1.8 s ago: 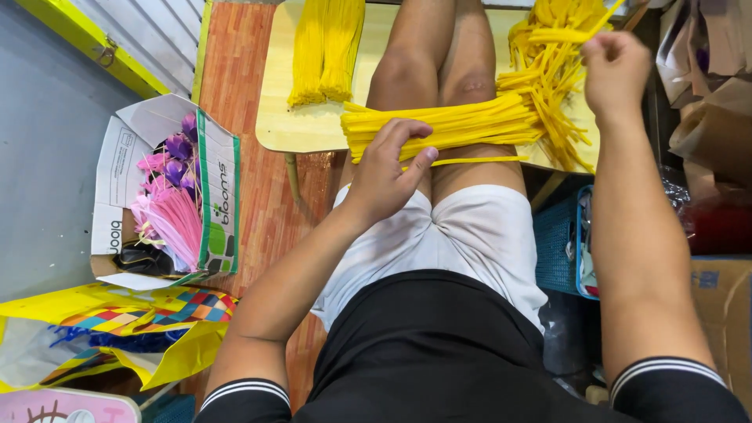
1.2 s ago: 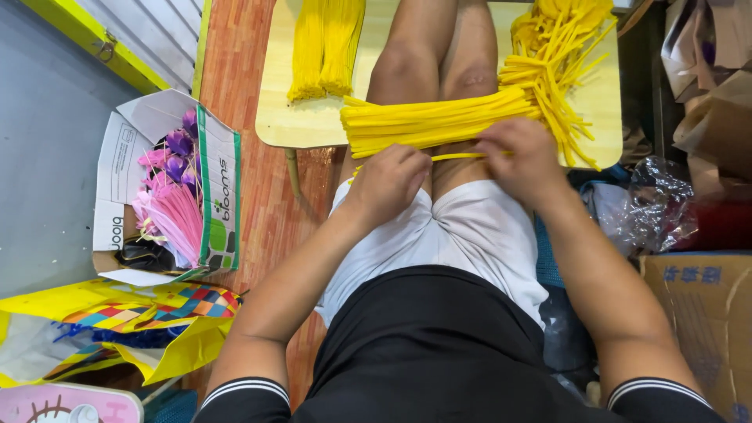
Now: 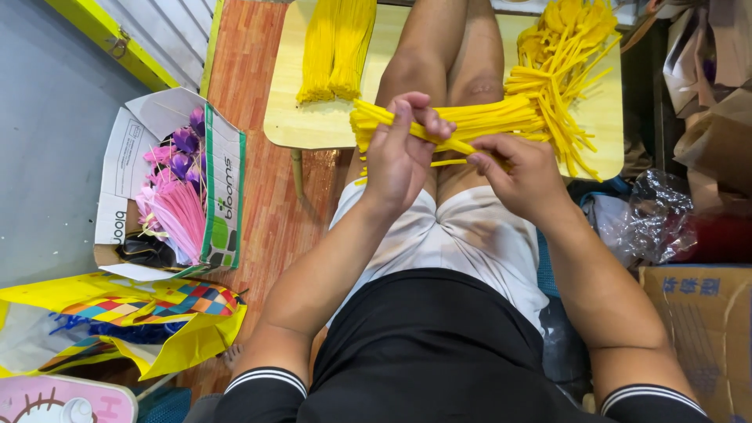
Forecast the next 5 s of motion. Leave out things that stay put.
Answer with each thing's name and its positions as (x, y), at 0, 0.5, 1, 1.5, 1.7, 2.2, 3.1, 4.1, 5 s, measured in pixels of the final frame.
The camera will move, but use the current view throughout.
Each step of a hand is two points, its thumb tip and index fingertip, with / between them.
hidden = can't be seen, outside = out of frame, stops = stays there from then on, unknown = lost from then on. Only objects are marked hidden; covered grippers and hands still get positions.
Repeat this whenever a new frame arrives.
small bunch of yellow pipe cleaners: (441, 137) (465, 225) (453, 174) (442, 169) (441, 164) (438, 153) (451, 188) (463, 166) (458, 167)
left hand: (399, 105)/(422, 96) (418, 138)/(434, 146) (446, 140)/(469, 145) (442, 133)/(438, 149) (441, 125)/(434, 143) (441, 118)/(432, 136) (447, 134)/(439, 150) (475, 154)/(483, 161) (463, 148)/(467, 166)
right hand: (472, 151)/(470, 146) (478, 233)/(456, 231) (460, 201)/(451, 213) (460, 197)/(456, 210) (464, 199)/(444, 198) (447, 206)/(440, 198) (450, 189)/(434, 194) (464, 172)/(467, 176) (468, 179)/(456, 177)

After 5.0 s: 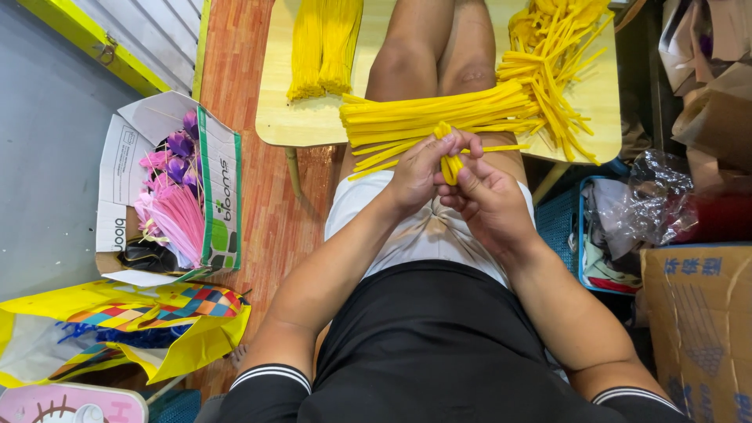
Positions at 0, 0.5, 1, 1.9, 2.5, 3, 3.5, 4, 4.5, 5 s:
small bunch of yellow pipe cleaners: (449, 155) (448, 158) (449, 150) (442, 199) (444, 154) (430, 132) (461, 131) (473, 135) (477, 141) (466, 131)
single yellow pipe cleaner: (493, 148) (493, 148) (493, 148) (493, 148) (466, 148) (509, 180) (627, 165) (531, 175) (513, 177) (502, 163)
left hand: (453, 135)/(458, 153) (461, 140)/(464, 159) (453, 137)/(452, 153) (439, 188)/(431, 186) (440, 151)/(447, 174) (429, 140)/(441, 149) (452, 132)/(477, 138) (467, 139)/(479, 153) (472, 148)/(484, 150) (457, 137)/(478, 126)
right hand: (460, 166)/(448, 165) (453, 178)/(443, 179) (459, 169)/(445, 177) (445, 208)/(455, 191) (506, 155)/(515, 146) (646, 151)/(642, 152) outside/(740, 172) (496, 146)/(503, 148) (480, 164)/(503, 141) (502, 170)/(517, 148)

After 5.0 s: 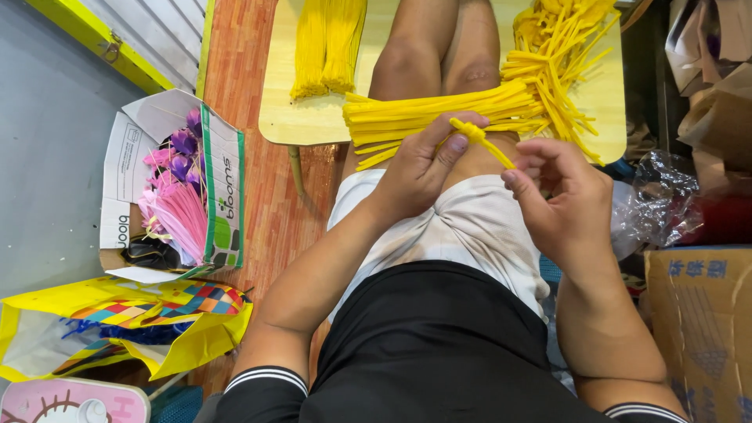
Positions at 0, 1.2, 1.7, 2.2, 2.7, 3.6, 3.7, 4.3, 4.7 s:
small bunch of yellow pipe cleaners: (471, 132) (467, 169) (467, 169) (478, 188) (482, 172) (459, 167) (461, 167) (469, 169) (476, 225)
single yellow pipe cleaner: (508, 165) (508, 205) (500, 183) (519, 150) (527, 150) (468, 173) (474, 172) (511, 168) hidden
left hand: (462, 138)/(483, 127) (484, 161)/(487, 169) (485, 161)/(493, 167) (496, 173)/(503, 179) (490, 167)/(492, 184) (457, 167)/(453, 178) (458, 168)/(453, 176) (461, 169)/(457, 163) (474, 227)/(467, 238)
right hand: (507, 171)/(522, 148) (483, 122)/(482, 102) (545, 86)/(522, 98) (636, 65)/(606, 70) (634, 71)/(626, 69) (468, 160)/(465, 159) (466, 159)/(470, 161) (477, 159)/(472, 178) (485, 233)/(474, 231)

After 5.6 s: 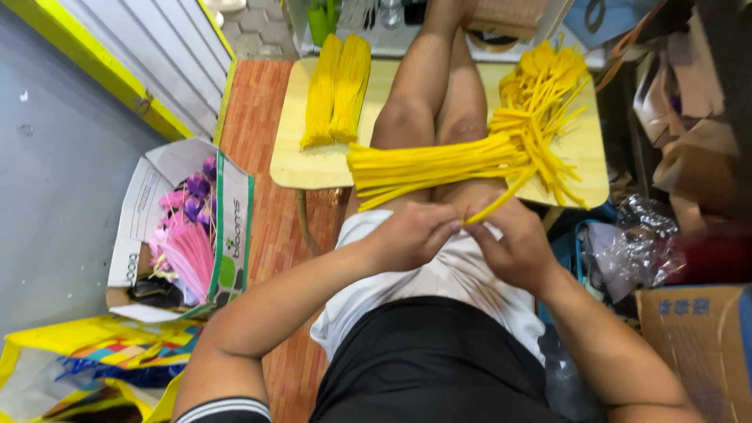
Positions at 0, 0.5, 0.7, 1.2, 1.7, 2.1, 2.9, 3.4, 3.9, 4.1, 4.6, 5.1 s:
small bunch of yellow pipe cleaners: (462, 224) (466, 210) (463, 211) (466, 190) (475, 189) (562, 86) hidden hidden hidden hidden hidden hidden
single yellow pipe cleaner: (479, 216) (474, 209) (469, 210) (463, 179) (489, 177) (572, 67) hidden hidden hidden hidden hidden hidden
small bunch of yellow pipe cleaners: hidden hidden hidden hidden hidden hidden hidden hidden hidden hidden (434, 157) (446, 240)
left hand: (458, 227)/(458, 230) (452, 211)/(456, 206) (450, 213)/(453, 204) (462, 187)/(468, 205) (464, 192)/(467, 173) (435, 188)/(438, 185) (411, 170)/(414, 164) (402, 167)/(401, 156) (399, 165)/(398, 153) (397, 163)/(383, 114) (397, 124)/(421, 104) (398, 132)/(421, 141)
right hand: (463, 223)/(464, 223) (465, 208)/(463, 216) (462, 210)/(462, 210) (476, 190)/(478, 179) (501, 173)/(501, 170) (566, 97)/(563, 94) (454, 163)/(453, 157) (430, 160)/(431, 154) (433, 160)/(436, 155) (450, 143)/(449, 141) (452, 178)/(454, 164) (451, 263)/(441, 261)

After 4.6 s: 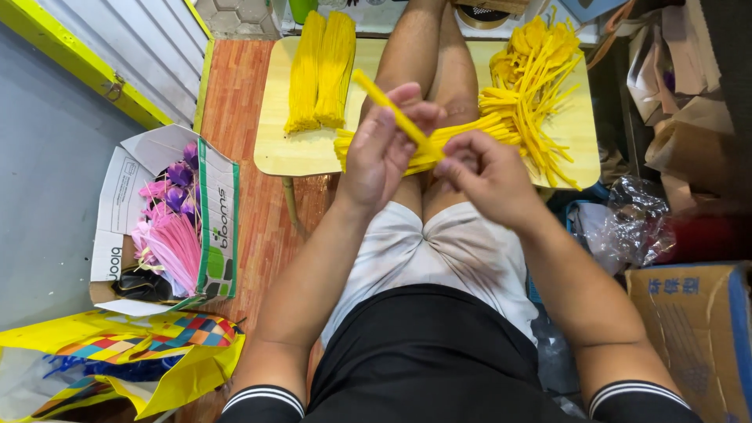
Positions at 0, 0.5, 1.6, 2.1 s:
small bunch of yellow pipe cleaners: (425, 143) (440, 231) (436, 178) (431, 182)
left hand: (386, 108)/(411, 86) (387, 117)/(412, 126) (431, 144)/(444, 150) (428, 138)/(435, 152)
right hand: (445, 165)/(446, 150) (445, 255)/(435, 254) (453, 212)/(442, 237) (448, 221)/(427, 219)

